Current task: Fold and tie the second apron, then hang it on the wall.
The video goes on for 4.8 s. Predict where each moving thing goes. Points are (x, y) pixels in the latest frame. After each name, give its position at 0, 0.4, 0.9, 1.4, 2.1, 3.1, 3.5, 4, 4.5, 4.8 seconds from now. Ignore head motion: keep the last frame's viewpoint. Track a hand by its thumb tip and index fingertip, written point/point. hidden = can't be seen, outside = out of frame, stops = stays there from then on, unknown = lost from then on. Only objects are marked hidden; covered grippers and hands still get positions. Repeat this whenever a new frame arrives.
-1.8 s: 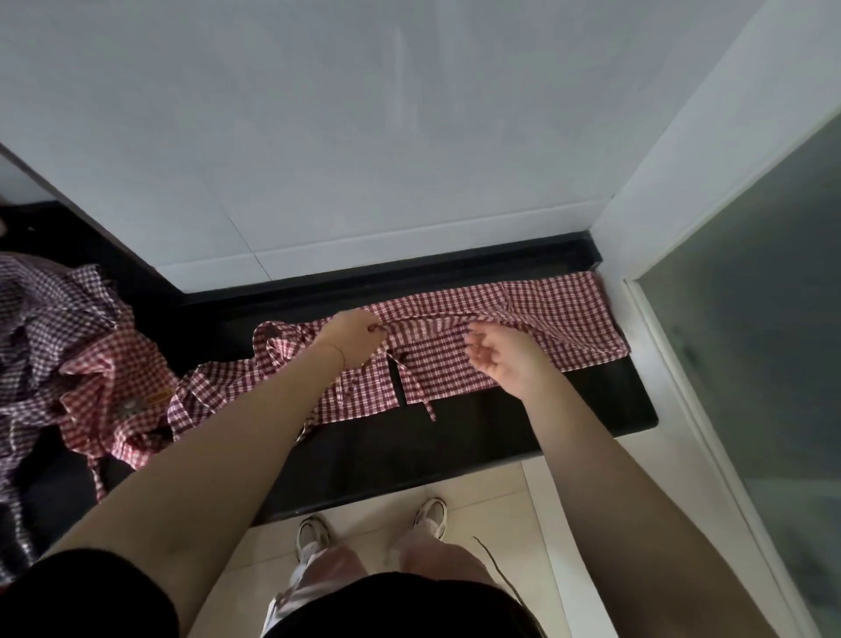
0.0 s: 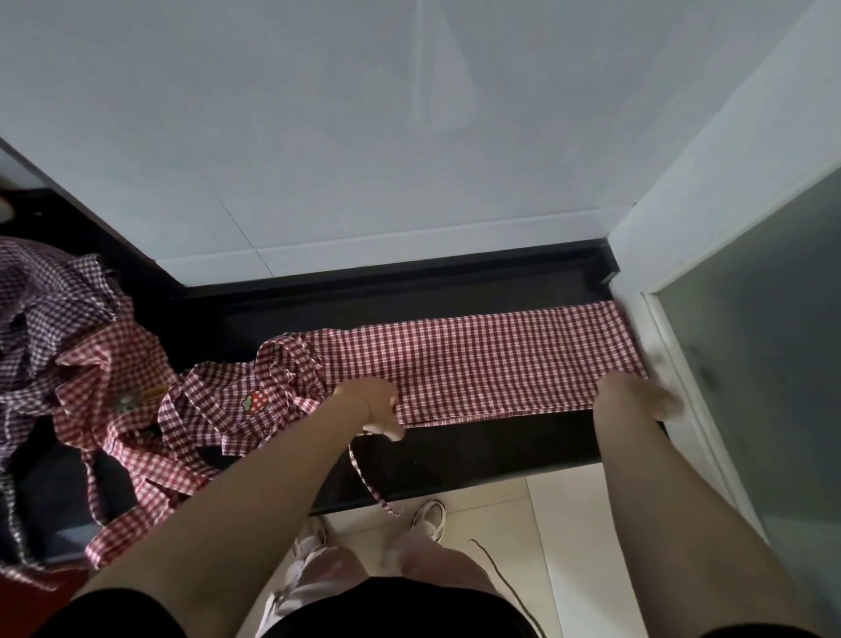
dark red checkered apron: (423, 368) (415, 362) (431, 364) (385, 372) (316, 384) (321, 384) (303, 376) (309, 384) (280, 377) (278, 376)
left hand: (402, 424)/(386, 409) (427, 391)/(411, 340) (429, 379)/(409, 329) (315, 345)/(327, 309) (165, 396)/(168, 388) (194, 378)/(206, 358) (185, 370)/(189, 351) (226, 472)/(247, 395) (190, 366)/(177, 356) (157, 336)/(163, 331)
right hand: (606, 376)/(632, 383) (425, 358)/(427, 328) (571, 338)/(600, 322) (461, 366)/(475, 334) (355, 362)/(363, 359) (323, 341)/(354, 326) (286, 342)/(293, 348) (323, 372)/(326, 371) (168, 403)/(193, 342) (205, 335)/(197, 304)

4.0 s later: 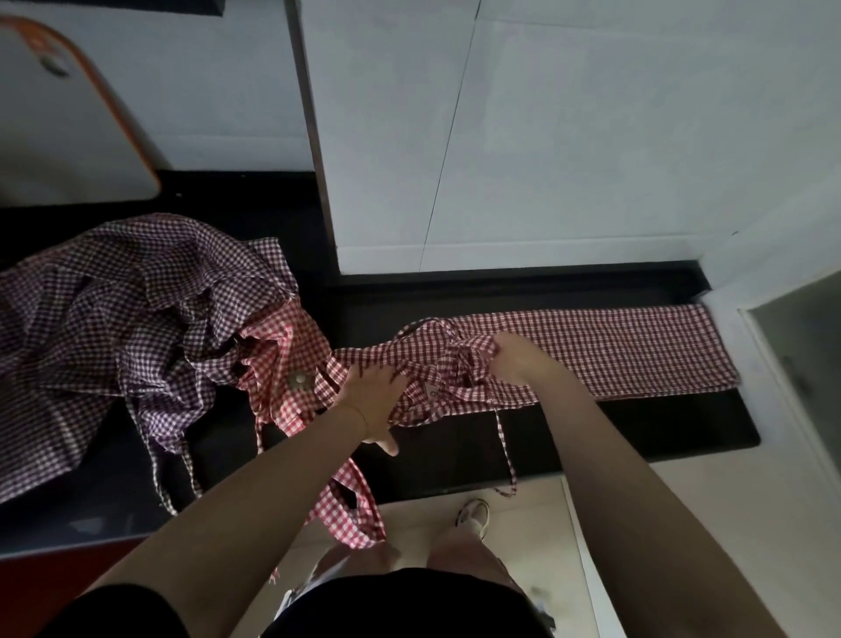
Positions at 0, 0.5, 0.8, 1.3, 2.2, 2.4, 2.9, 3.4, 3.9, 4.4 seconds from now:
dark red checkered apron: (489, 368) (518, 355) (521, 354) (512, 364) (524, 360) (524, 358) (513, 359) (523, 351) (509, 371) (529, 357)
left hand: (393, 447)/(399, 378) (399, 344)/(391, 335) (368, 315)/(373, 312) (382, 311)/(372, 305) (469, 357)/(460, 314) (446, 388)/(440, 340) (443, 383)/(424, 349) (433, 387)/(428, 353) (442, 392)/(422, 358) (441, 396)/(421, 365)
right hand: (492, 359)/(489, 359) (390, 375)/(394, 324) (419, 317)/(413, 289) (431, 295)/(450, 288) (512, 294)/(511, 286) (536, 341)/(538, 336) (524, 340)/(522, 327) (449, 333)/(453, 336) (476, 316)/(488, 339) (511, 267)/(508, 270)

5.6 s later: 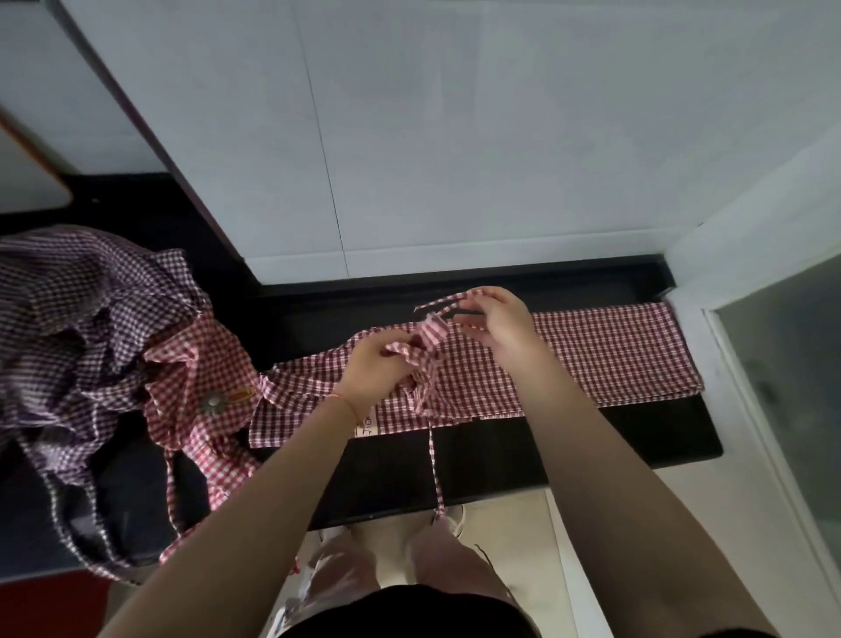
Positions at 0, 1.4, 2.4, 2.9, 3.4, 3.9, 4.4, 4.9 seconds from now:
dark red checkered apron: (467, 371) (454, 369) (480, 368) (458, 372) (422, 372) (419, 372) (468, 366) (577, 362)
left hand: (420, 355)/(428, 348) (366, 388)/(361, 379) (461, 392)/(467, 367) (423, 433)/(412, 365) (289, 370)/(261, 350) (279, 368)/(273, 366) (345, 319)/(354, 326) (503, 338)/(499, 309)
right hand: (471, 297)/(466, 294) (400, 422)/(414, 421) (503, 363)/(493, 376) (468, 376)/(471, 371) (419, 392)/(432, 357) (437, 390)/(436, 348) (366, 350)/(368, 346) (629, 332)/(623, 341)

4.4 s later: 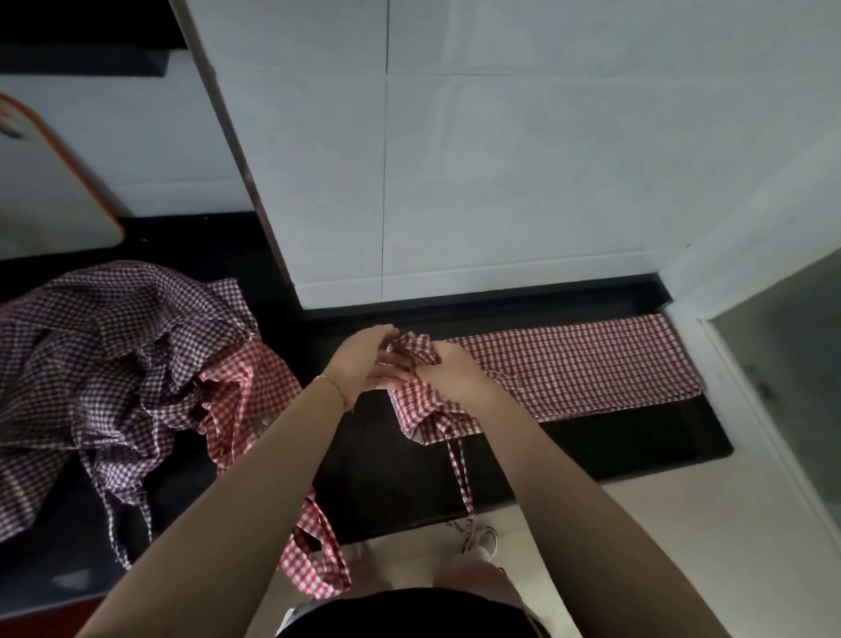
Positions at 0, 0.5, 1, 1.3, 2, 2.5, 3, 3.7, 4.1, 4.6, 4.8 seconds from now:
dark red checkered apron: (506, 371) (597, 368) (607, 366) (577, 367) (545, 372) (544, 371) (550, 369) (562, 360) (538, 370) (530, 362) (519, 372)
left hand: (393, 333)/(399, 339) (530, 348)/(523, 323) (562, 356)/(507, 337) (524, 362)/(478, 336) (514, 372)/(484, 343) (514, 376)/(480, 350) (573, 395)/(545, 350) (590, 409)/(560, 341) (495, 387)/(471, 362) (495, 360)/(491, 379) (493, 374)/(490, 378)
right hand: (412, 360)/(411, 358) (640, 340)/(636, 347) (678, 352)/(666, 348) (638, 352)/(629, 352) (623, 359)/(623, 362) (629, 363)/(639, 357) (611, 353)/(622, 359) (605, 334)/(604, 330) (567, 336)/(566, 338) (492, 393)/(488, 378) (536, 357)/(537, 357)

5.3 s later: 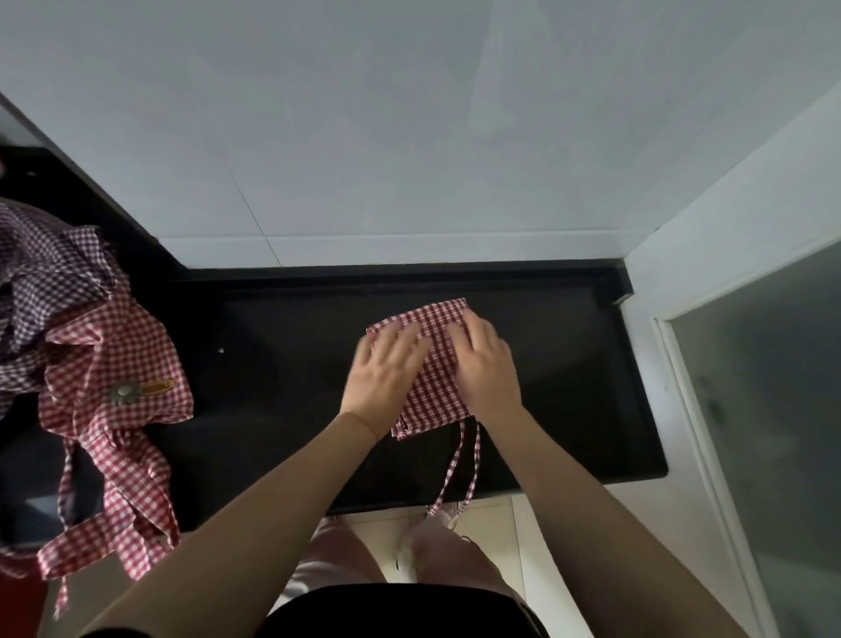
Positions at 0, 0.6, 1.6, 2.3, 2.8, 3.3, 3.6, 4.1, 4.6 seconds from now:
dark red checkered apron: (434, 368) (430, 370) (401, 362) (414, 371) (397, 389) (406, 324) (415, 268) (463, 344) (442, 380)
left hand: (400, 379)/(420, 337) (460, 402)/(436, 338) (408, 399)/(392, 341) (398, 350)/(406, 340) (382, 387)/(379, 351) (410, 335)/(410, 329) (416, 279)/(419, 270) (386, 271)/(376, 245) (459, 347)/(486, 353)
right hand: (455, 361)/(453, 326) (454, 359)/(480, 323) (411, 369)/(427, 341) (379, 413)/(389, 386) (394, 412)/(423, 400) (405, 347)/(420, 344) (442, 296)/(449, 292) (500, 330)/(493, 300) (493, 327)/(465, 306)

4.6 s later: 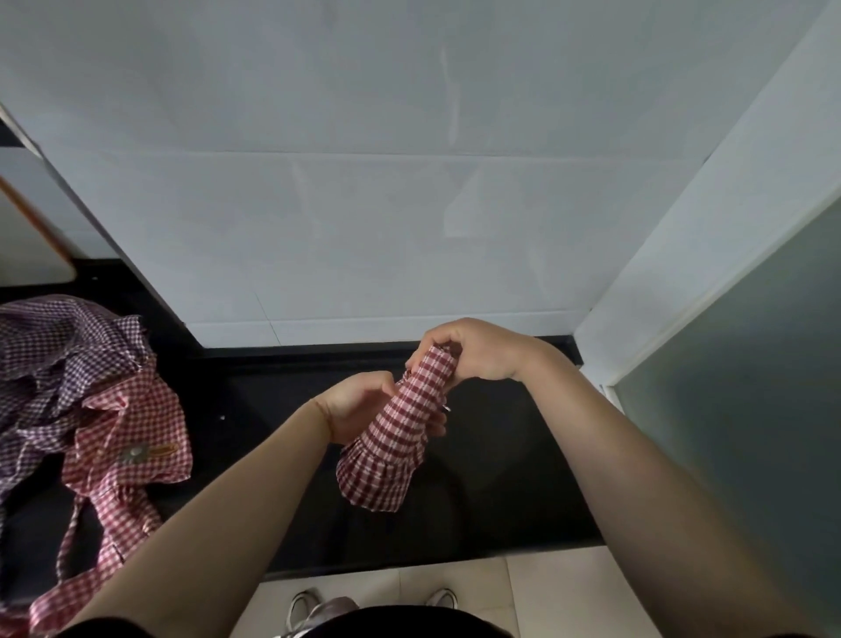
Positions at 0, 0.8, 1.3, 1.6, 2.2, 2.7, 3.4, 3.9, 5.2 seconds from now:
dark red checkered apron: (397, 428) (398, 422) (393, 404) (404, 369) (404, 328) (401, 360) (401, 330) (415, 313) (410, 311)
left hand: (409, 399)/(439, 409) (393, 401)/(401, 395) (377, 381)/(387, 373) (382, 360)/(381, 361) (382, 342)/(386, 340) (376, 349)/(390, 347) (375, 334)/(379, 328) (385, 332)/(392, 324) (386, 331)/(387, 326)
right hand: (436, 382)/(412, 366) (444, 373)/(432, 376) (449, 349)/(457, 362) (433, 347)/(443, 376) (411, 365)/(405, 392) (480, 360)/(471, 356) (440, 349)/(440, 372) (416, 376)/(403, 374) (401, 360)/(398, 365)

